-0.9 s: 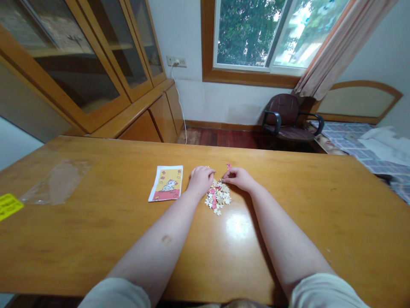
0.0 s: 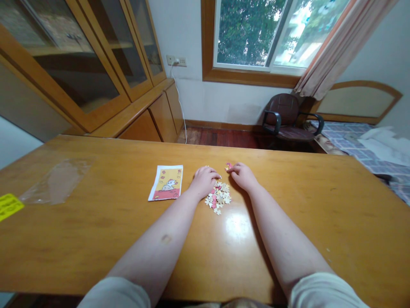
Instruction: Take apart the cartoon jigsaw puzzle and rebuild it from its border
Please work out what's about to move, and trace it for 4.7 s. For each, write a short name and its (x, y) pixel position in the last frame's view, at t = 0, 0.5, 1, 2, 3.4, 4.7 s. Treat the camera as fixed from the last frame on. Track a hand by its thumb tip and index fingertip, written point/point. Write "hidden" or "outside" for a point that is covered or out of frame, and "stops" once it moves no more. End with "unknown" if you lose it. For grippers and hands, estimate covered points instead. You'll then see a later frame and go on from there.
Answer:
cream jigsaw piece: (219, 177) (210, 169) hidden hidden hidden hidden
left hand: (214, 178)/(220, 178) (206, 173)/(211, 170) (209, 174)/(215, 174) (213, 180)/(217, 178) (207, 176)/(214, 174) (197, 171)/(201, 165)
right hand: (232, 172)/(227, 173) (228, 177)/(223, 177) (223, 180)/(224, 180) (227, 180)/(221, 179) (224, 175)/(223, 176) (219, 178)/(218, 170)

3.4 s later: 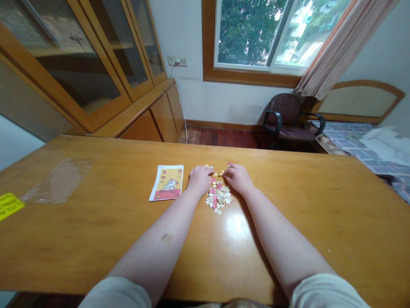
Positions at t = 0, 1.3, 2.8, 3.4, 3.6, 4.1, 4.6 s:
pink jigsaw piece: hidden hidden (216, 180) (215, 177) (211, 172) (205, 170) hidden
left hand: (207, 176)/(215, 174) (197, 171)/(202, 165) (213, 179)/(217, 178) (216, 179)/(216, 178) (214, 175)/(213, 175) (206, 172)/(207, 171) (207, 175)/(215, 171)

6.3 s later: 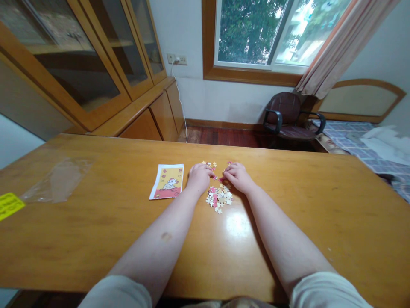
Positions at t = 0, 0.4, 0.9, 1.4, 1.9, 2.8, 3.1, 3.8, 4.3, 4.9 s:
pink jigsaw piece: (223, 177) (229, 166) hidden hidden hidden hidden hidden hidden hidden hidden
left hand: (209, 174)/(216, 177) (211, 176)/(218, 179) (208, 174)/(215, 176) (207, 173)/(215, 171) (222, 186)/(230, 187) (210, 172)/(211, 172) (210, 170)/(212, 170) (215, 174)/(219, 173) (216, 178)/(224, 178) (210, 175)/(217, 174)
right hand: (223, 173)/(221, 180) (228, 167)/(227, 174) (226, 169)/(226, 179) (221, 176)/(218, 175) (233, 168)/(233, 173) (228, 179)/(227, 182) (224, 192)/(221, 190) (226, 179)/(226, 179) (228, 178)/(224, 178) (232, 183)/(228, 189)

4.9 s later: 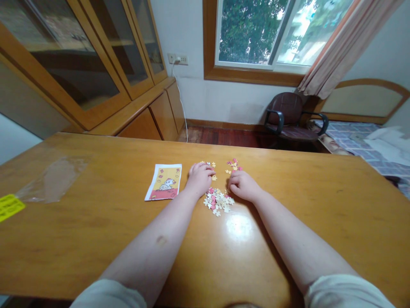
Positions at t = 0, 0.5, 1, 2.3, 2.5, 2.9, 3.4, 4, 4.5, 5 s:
left hand: (210, 175)/(217, 175) (208, 174)/(215, 174) (211, 176)/(218, 179) (215, 179)/(220, 178) (218, 180)/(218, 179) (210, 174)/(213, 175) (212, 178)/(219, 183) (210, 177)/(215, 183) (206, 174)/(214, 176) (209, 176)/(218, 179)
right hand: (232, 184)/(228, 191) (226, 178)/(224, 178) (228, 176)/(228, 185) (226, 178)/(223, 180) (226, 177)/(224, 180) (217, 190)/(214, 186) (224, 183)/(220, 182) (219, 190)/(219, 189) (218, 188)/(214, 185) (219, 188)/(219, 187)

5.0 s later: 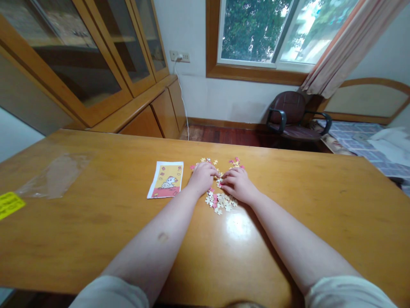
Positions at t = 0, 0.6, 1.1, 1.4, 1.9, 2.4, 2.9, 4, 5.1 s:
cream jigsaw piece: (219, 184) (221, 184) (225, 180) (226, 179) (225, 180) hidden hidden hidden hidden
left hand: (211, 174)/(219, 177) (214, 177)/(220, 179) (211, 174)/(218, 173) (207, 171)/(214, 169) (206, 170)/(214, 168) (206, 170)/(214, 168) (207, 170)/(215, 170) (217, 174)/(222, 173) (211, 170)/(210, 176)
right hand: (221, 187)/(220, 185) (227, 180)/(227, 182) (226, 183)/(225, 182) (226, 180)/(226, 179) (227, 177)/(228, 179) (222, 186)/(217, 184) (223, 186)/(219, 186) (229, 174)/(230, 175) (237, 172)/(236, 174)

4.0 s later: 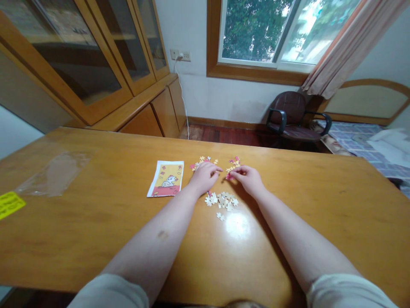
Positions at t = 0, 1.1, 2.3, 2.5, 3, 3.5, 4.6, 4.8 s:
left hand: (218, 173)/(222, 172) (211, 169)/(210, 175) (211, 166)/(209, 174) (212, 166)/(209, 174) (219, 170)/(219, 174) (221, 179)/(224, 181) (203, 185)/(208, 184) (202, 186)/(208, 188)
right hand: (230, 174)/(230, 175) (237, 172)/(237, 173) (230, 177)/(230, 179) (218, 202)/(218, 194) (228, 177)/(229, 177) (231, 189)/(228, 189) (215, 193)/(212, 191) (212, 197)/(210, 194)

